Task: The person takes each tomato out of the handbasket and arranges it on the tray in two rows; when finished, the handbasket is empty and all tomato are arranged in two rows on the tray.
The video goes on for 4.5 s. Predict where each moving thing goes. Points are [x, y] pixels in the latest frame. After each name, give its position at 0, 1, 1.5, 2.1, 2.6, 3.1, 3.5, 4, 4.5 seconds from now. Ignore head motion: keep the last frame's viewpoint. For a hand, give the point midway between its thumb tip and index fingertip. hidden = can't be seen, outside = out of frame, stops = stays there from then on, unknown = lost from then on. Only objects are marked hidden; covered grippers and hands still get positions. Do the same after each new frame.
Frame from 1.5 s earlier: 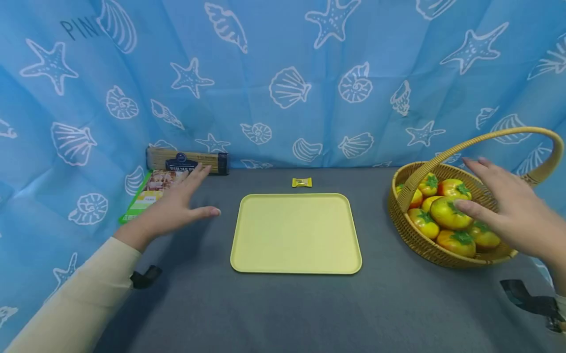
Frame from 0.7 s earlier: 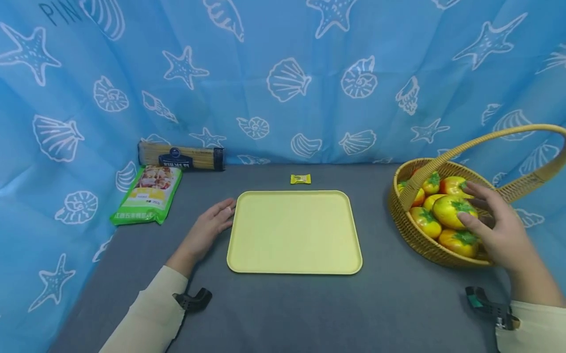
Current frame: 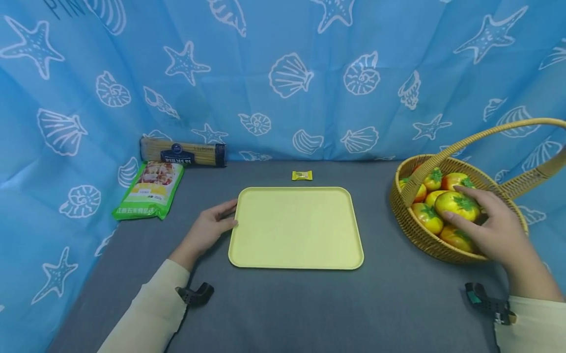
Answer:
yellow-red tomato: [456, 207] [464, 203] [465, 199] [414, 212] [344, 237] [298, 228] [278, 212] [263, 203] [260, 196]
right hand: [456, 198] [465, 195] [463, 192] [412, 213] [342, 238] [297, 231] [277, 214] [263, 203] [259, 195]

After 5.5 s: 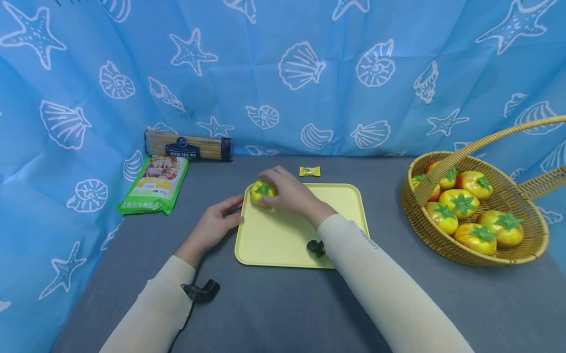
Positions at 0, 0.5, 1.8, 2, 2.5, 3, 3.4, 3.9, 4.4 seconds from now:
right hand: [263, 189] [272, 186] [338, 190] [356, 190] [406, 189] [478, 185] [520, 171] [561, 162] [532, 167]

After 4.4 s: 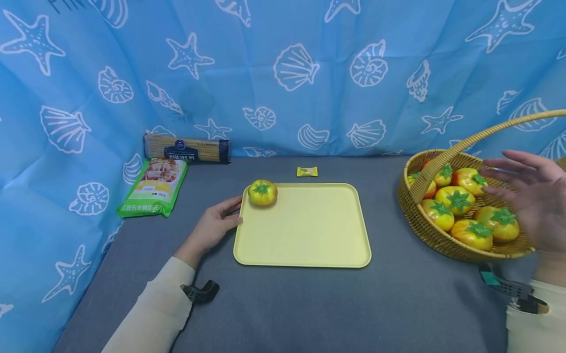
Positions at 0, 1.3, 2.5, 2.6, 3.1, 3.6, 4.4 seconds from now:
yellow-red tomato: [455, 200] [455, 200] [456, 199] [456, 199] [466, 191] [479, 183] [494, 175]
right hand: [522, 163] [463, 184] [457, 196] [458, 195] [467, 185] [478, 178] [494, 173]

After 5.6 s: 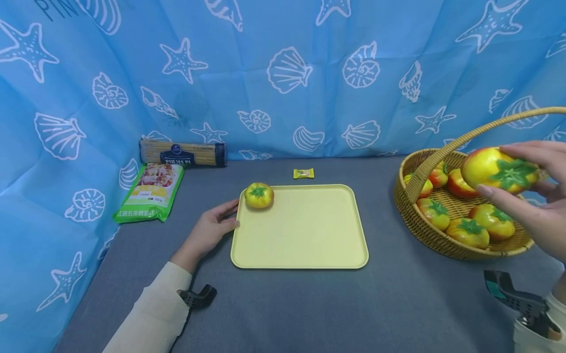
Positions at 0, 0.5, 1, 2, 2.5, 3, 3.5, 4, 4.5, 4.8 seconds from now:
yellow-red tomato: [499, 171] [467, 177] [418, 186] [319, 206] [297, 191] [290, 190] stops
right hand: [497, 159] [462, 170] [418, 188] [318, 208] [295, 192] [289, 191] [287, 192] [285, 191] [287, 184] [291, 176]

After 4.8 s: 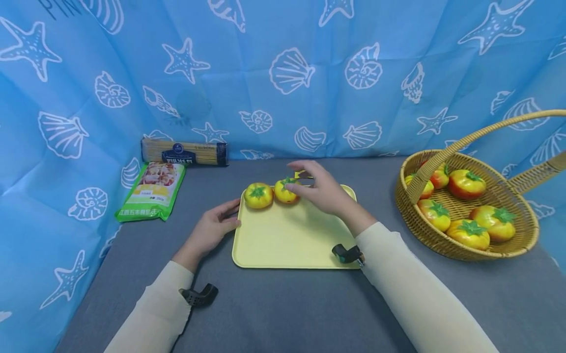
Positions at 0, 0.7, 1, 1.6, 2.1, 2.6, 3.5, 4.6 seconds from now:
right hand: [293, 176] [327, 166] [346, 167] [422, 167] [495, 159] [526, 147] [453, 167] [432, 207]

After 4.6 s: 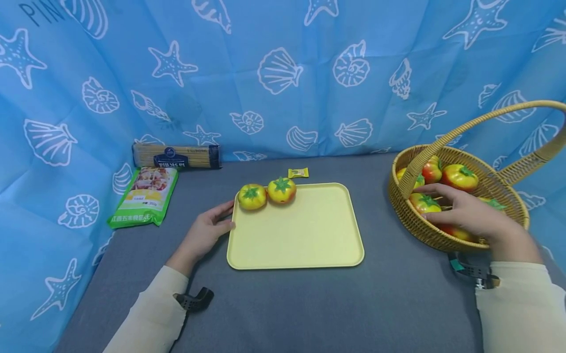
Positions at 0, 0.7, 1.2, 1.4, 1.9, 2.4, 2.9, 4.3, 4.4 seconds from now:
yellow-red tomato: [425, 206] [426, 199] [439, 187] [445, 183] [464, 176] [476, 174] [476, 173] [368, 198] [362, 200]
right hand: [424, 202] [425, 195] [438, 182] [444, 178] [463, 170] [476, 167] [472, 167] [365, 200] [359, 202]

